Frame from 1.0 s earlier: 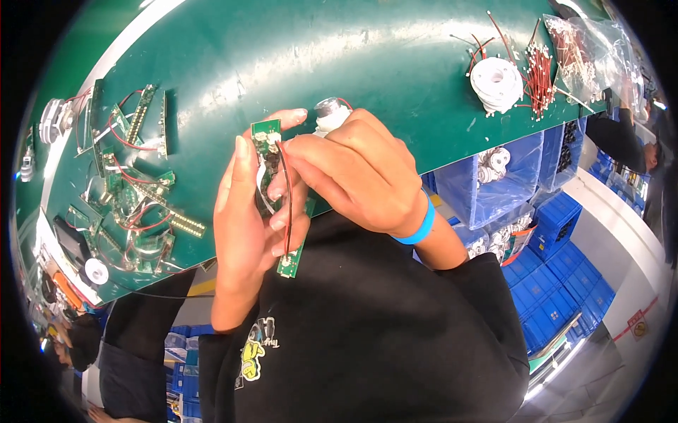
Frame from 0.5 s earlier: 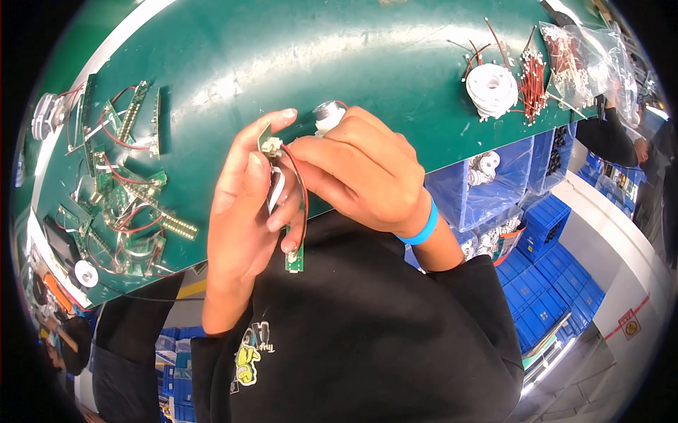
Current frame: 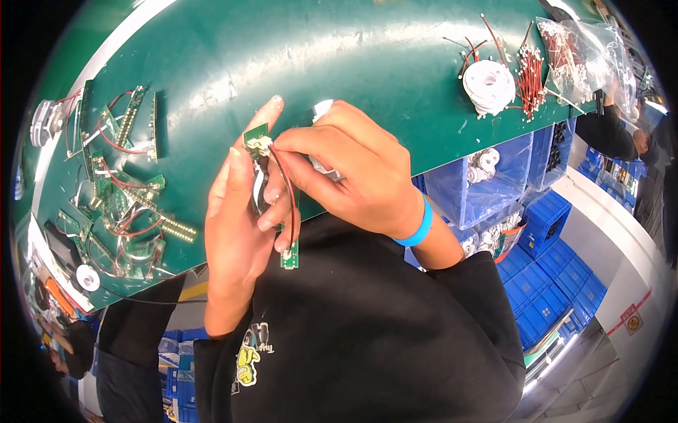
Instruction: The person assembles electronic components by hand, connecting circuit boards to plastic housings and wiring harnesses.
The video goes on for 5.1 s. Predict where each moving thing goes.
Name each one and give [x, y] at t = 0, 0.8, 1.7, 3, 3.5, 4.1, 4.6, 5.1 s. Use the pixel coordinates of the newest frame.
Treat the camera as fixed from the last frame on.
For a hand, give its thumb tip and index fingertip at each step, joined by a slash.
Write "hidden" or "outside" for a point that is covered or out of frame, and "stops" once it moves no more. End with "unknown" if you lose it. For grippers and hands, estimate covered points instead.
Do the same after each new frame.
green circuit board with wires: [273, 192] [263, 177] [275, 190] outside hidden outside outside outside
white round plastic housing with motor: [324, 132] [345, 157] [346, 146] [214, 49] hidden hidden hidden hidden
left hand: [229, 142]/[275, 112] [227, 142]/[266, 106] [269, 152]/[287, 111] unknown
right hand: [288, 151]/[287, 139] [318, 140]/[292, 111] [310, 145]/[317, 142] outside unknown

